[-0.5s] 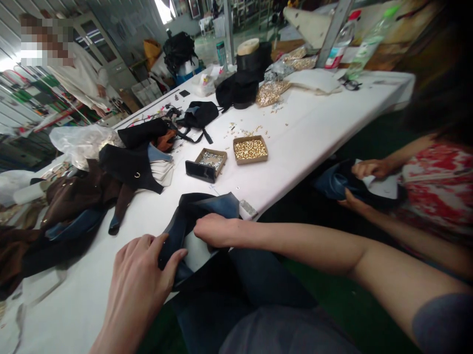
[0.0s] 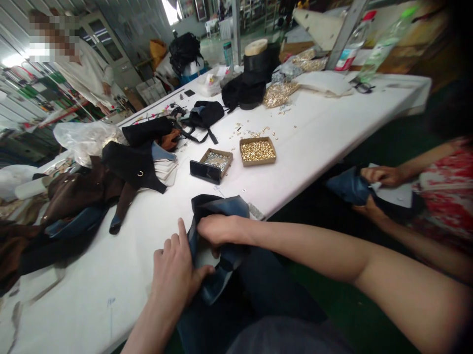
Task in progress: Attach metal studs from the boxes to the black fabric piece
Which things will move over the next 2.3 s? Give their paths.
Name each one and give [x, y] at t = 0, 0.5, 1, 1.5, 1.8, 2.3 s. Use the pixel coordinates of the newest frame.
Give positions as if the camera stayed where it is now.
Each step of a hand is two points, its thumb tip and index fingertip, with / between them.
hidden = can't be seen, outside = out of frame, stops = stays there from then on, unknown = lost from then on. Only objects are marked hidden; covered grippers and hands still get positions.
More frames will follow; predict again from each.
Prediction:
black fabric piece with blue lining: [217, 246] [210, 245] [208, 247] [202, 250] [201, 252] [205, 249]
left hand: [203, 259]/[178, 219] [185, 246]/[180, 246] [182, 250]/[183, 245] [186, 244]/[186, 244] [182, 243]/[188, 232] [183, 246]/[185, 244]
right hand: [216, 252]/[210, 240] [214, 255]/[214, 245] [213, 241]/[209, 250] [168, 248]/[170, 247] [148, 256]/[144, 258] [186, 245]/[183, 253]

